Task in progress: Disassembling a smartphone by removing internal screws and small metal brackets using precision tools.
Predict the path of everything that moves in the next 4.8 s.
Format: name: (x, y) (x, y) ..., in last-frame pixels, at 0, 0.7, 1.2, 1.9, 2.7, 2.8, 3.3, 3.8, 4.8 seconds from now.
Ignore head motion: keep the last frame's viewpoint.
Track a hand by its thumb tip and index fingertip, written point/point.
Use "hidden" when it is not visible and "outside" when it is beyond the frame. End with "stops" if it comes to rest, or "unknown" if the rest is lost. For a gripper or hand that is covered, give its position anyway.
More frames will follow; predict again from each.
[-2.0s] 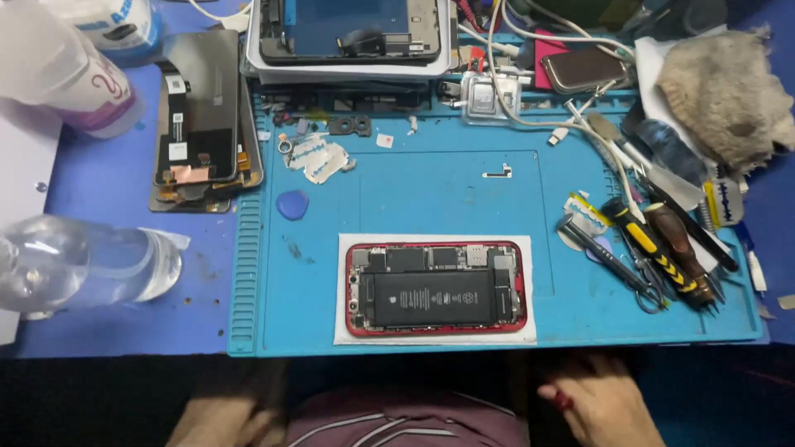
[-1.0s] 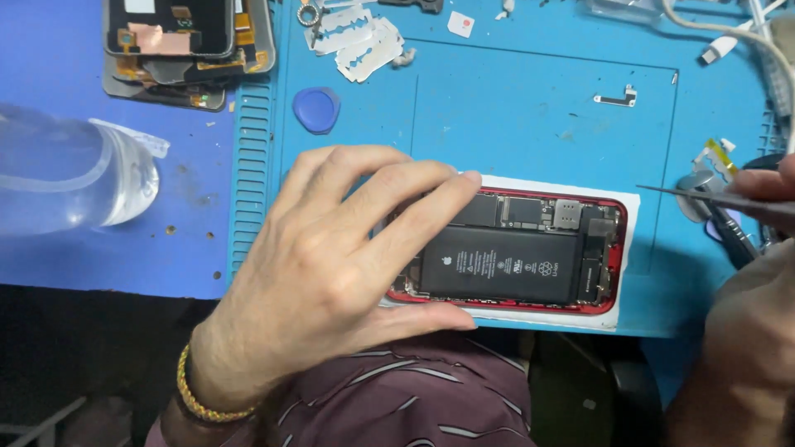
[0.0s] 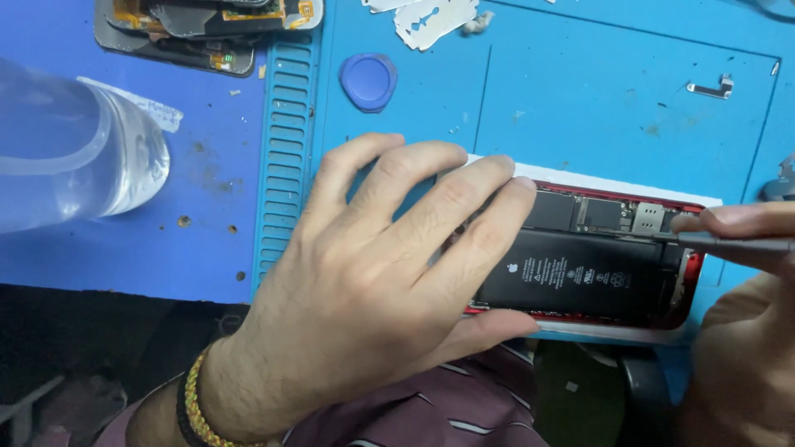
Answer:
precision screwdriver with red cap: (727, 245) (728, 240) (729, 239) (724, 259) (739, 234) (737, 242) (745, 236) (742, 230) (770, 205)
left hand: (561, 317)/(514, 187) (545, 306)/(543, 211) (543, 305)/(542, 214) (533, 318)/(543, 216) (537, 317)/(546, 215) (546, 316)/(548, 215) (542, 318)/(552, 215) stops
right hand: (731, 198)/(732, 194) (791, 265)/(759, 194) (790, 271)/(758, 208) (754, 280)/(745, 298) (763, 243)/(749, 178) outside/(777, 194) outside (740, 265)/(761, 140) outside/(756, 178)

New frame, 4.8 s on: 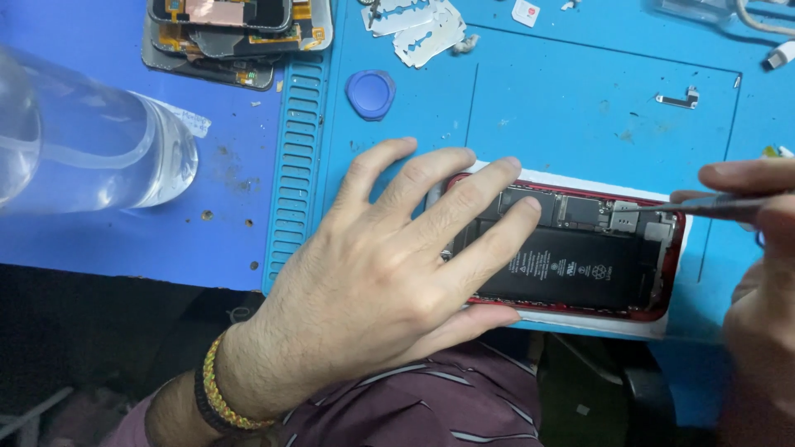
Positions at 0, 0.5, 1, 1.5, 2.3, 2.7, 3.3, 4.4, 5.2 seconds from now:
precision screwdriver with red cap: (733, 205) (759, 106) (774, 51) (750, 34) outside outside outside outside (717, 168)
left hand: (521, 310)/(521, 209) (518, 312)/(523, 207) (522, 318)/(525, 215) (546, 326)/(548, 202) (593, 112)/(594, 105) (585, 117)/(577, 118) (615, 136)/(611, 80) (563, 280)/(593, 160) (515, 317)/(512, 188)

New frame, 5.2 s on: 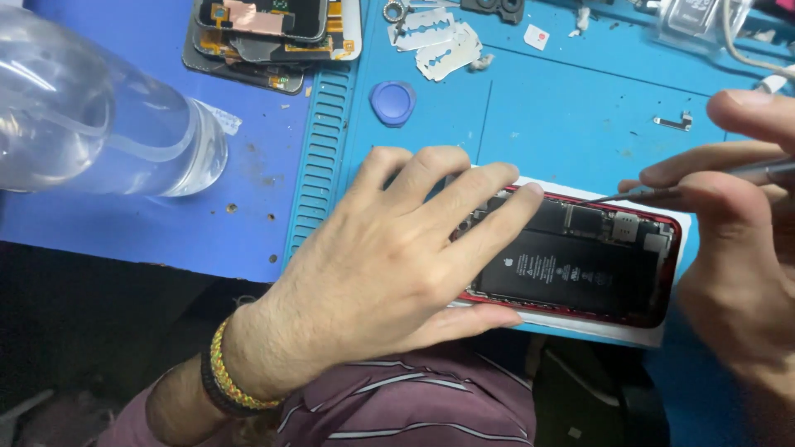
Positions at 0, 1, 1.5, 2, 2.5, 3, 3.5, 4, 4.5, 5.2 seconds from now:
precision screwdriver with red cap: (708, 184) (686, 190) (693, 197) (702, 198) (708, 191) (703, 184) (697, 187) (724, 115) (752, 40) outside
left hand: (520, 316)/(523, 193) (525, 316)/(520, 193) (527, 316)/(524, 194) (518, 318)/(522, 196) (519, 316)/(524, 194) (518, 319)/(524, 194) (518, 319)/(524, 194) (518, 315)/(523, 192) (572, 348)/(567, 175) (573, 105)/(583, 110)
right hand: (715, 150)/(704, 117) (683, 158)/(643, 218) (666, 204)/(675, 209) (713, 188)/(684, 165) (752, 196)/(719, 163) (705, 257)/(746, 96) (707, 176)/(667, 187) unknown

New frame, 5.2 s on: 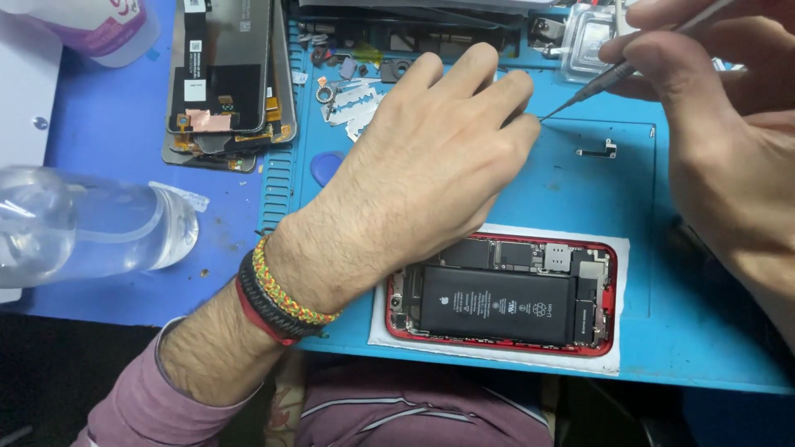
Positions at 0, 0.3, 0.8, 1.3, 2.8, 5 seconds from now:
precision screwdriver with red cap: (665, 41) (663, 42) (666, 46) (669, 48) (791, 101) (663, 294)
left hand: (486, 144)/(493, 148) (488, 142)/(490, 146) (492, 133)/(490, 140) (506, 151)/(511, 124) (483, 229)/(505, 201) (449, 329)/(429, 248)
right hand: (643, 27)/(638, 23) (653, 37)/(642, 23) (660, 45)/(621, 46) (651, 48)/(643, 16) (760, 142)/(741, 89) (674, 306)/(674, 225)

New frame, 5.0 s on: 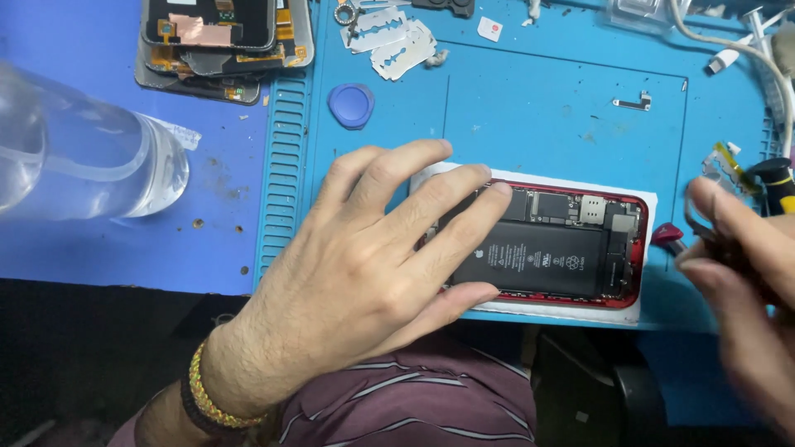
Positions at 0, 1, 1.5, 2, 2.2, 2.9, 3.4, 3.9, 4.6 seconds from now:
curved black tweezers: (724, 246) (606, 262) (601, 262) (594, 256) (592, 256) (591, 255) (591, 254) (592, 257) (595, 259)
right hand: (698, 261)/(705, 183) (628, 295)/(630, 232) (631, 298)/(619, 231) (616, 284)/(617, 234) (613, 288)/(615, 237) (615, 275)/(614, 239) (609, 287)/(612, 238) (621, 305)/(604, 251) (621, 310)/(611, 251)

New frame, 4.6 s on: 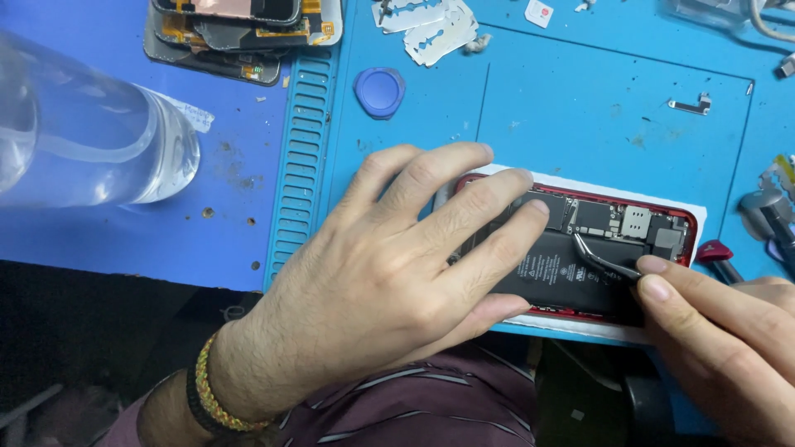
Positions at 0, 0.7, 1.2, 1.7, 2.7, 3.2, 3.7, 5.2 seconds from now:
curved black tweezers: (629, 273) (624, 270) (631, 271) (627, 268) (698, 182) (696, 103) (682, 100) (685, 91)
small narrow metal bracket: (573, 217) (572, 218) (573, 217) (572, 217) (635, 137) (640, 69) (625, 68) (629, 67)
left hand: (536, 291)/(527, 210) (533, 291)/(528, 210) (533, 290)/(526, 210) (533, 290)/(526, 210) (536, 295)/(540, 207) stops
right hand: (652, 329)/(649, 267) (660, 328)/(639, 273) (652, 323)/(648, 265) (655, 322)/(641, 266) (715, 204)/(709, 169) (739, 143)/(718, 97) (718, 134)/(700, 89) (705, 114)/(696, 74)

